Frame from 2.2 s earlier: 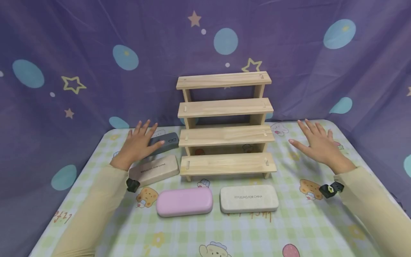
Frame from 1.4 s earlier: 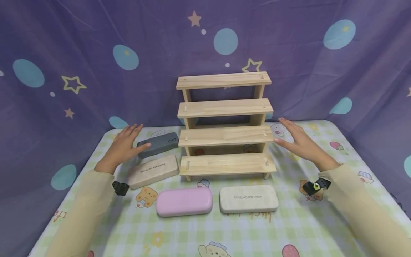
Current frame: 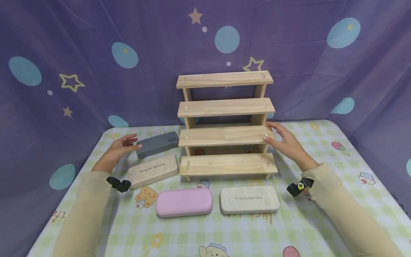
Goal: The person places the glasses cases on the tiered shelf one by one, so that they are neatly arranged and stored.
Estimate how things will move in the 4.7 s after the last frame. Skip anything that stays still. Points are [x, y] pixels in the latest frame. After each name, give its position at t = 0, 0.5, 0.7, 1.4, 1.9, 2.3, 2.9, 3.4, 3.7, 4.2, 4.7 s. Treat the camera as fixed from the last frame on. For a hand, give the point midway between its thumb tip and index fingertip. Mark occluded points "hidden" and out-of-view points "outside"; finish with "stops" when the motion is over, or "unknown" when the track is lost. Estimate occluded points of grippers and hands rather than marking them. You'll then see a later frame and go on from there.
dark gray glasses case: [157, 144] [157, 144] [157, 144] [157, 144] [157, 143] [156, 142] [150, 137] [146, 133] [144, 130] [147, 124] [147, 114]
left hand: [134, 139] [137, 141] [136, 141] [139, 146] [140, 147] [139, 144] [132, 138] [126, 131] [124, 129] [127, 122] [124, 111]

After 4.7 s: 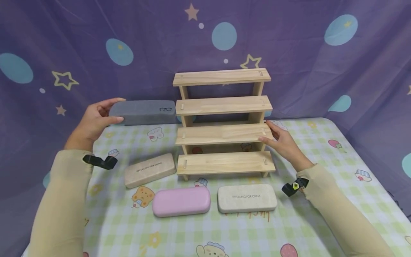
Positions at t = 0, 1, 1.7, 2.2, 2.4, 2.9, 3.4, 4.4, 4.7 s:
dark gray glasses case: [143, 112] [173, 86] [199, 74] [214, 72] [218, 72] [223, 71] stops
left hand: [119, 109] [151, 82] [176, 70] [190, 68] [195, 68] [202, 67] [204, 66] [200, 66] [200, 67]

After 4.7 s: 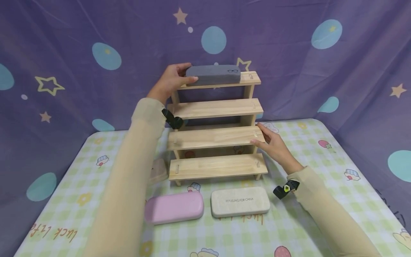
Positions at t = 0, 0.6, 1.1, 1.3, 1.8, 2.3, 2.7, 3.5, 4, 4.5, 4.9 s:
beige glasses case with lettering: [158, 171] [158, 171] [158, 171] [158, 171] [158, 171] [158, 171] [158, 171] [158, 171] [158, 171] [139, 180] [139, 180]
left hand: [190, 70] [183, 71] [172, 82] [168, 94] [158, 119] [145, 142] [133, 157] [120, 167] [120, 172] [123, 176] [124, 178]

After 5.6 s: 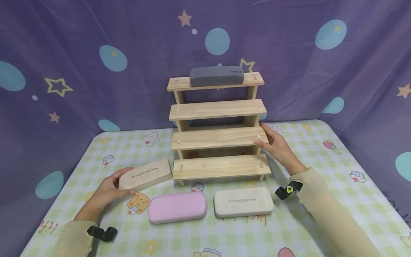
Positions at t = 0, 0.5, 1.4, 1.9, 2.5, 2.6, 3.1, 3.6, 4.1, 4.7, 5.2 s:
beige glasses case with lettering: [145, 176] [145, 175] [138, 164] [135, 158] [138, 148] [139, 146] [149, 137] [166, 126] [182, 118] [201, 105] [214, 104]
left hand: [129, 179] [129, 178] [120, 168] [116, 160] [118, 151] [119, 149] [130, 139] [146, 128] [162, 118] [180, 105] [194, 103]

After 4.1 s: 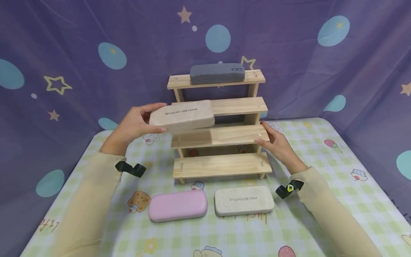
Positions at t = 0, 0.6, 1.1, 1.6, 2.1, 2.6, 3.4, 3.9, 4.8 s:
beige glasses case with lettering: [182, 116] [201, 103] [215, 102] [218, 102] stops
left hand: [162, 117] [180, 104] [195, 101] [199, 101] [200, 100] [201, 100] [194, 100] [179, 111] [167, 166]

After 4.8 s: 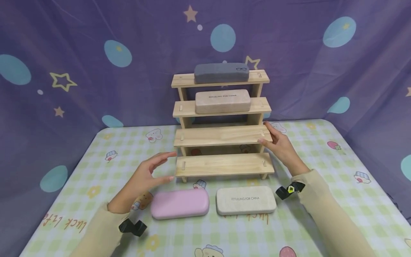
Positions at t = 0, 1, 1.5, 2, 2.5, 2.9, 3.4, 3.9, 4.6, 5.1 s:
pink glasses case: [180, 203] [180, 203] [180, 203] [180, 203] [180, 204] [179, 203] [179, 203] [180, 202] [179, 198] [178, 194]
left hand: [171, 165] [158, 195] [163, 200] [165, 202] [165, 204] [165, 204] [165, 205] [165, 202] [164, 197] [163, 193]

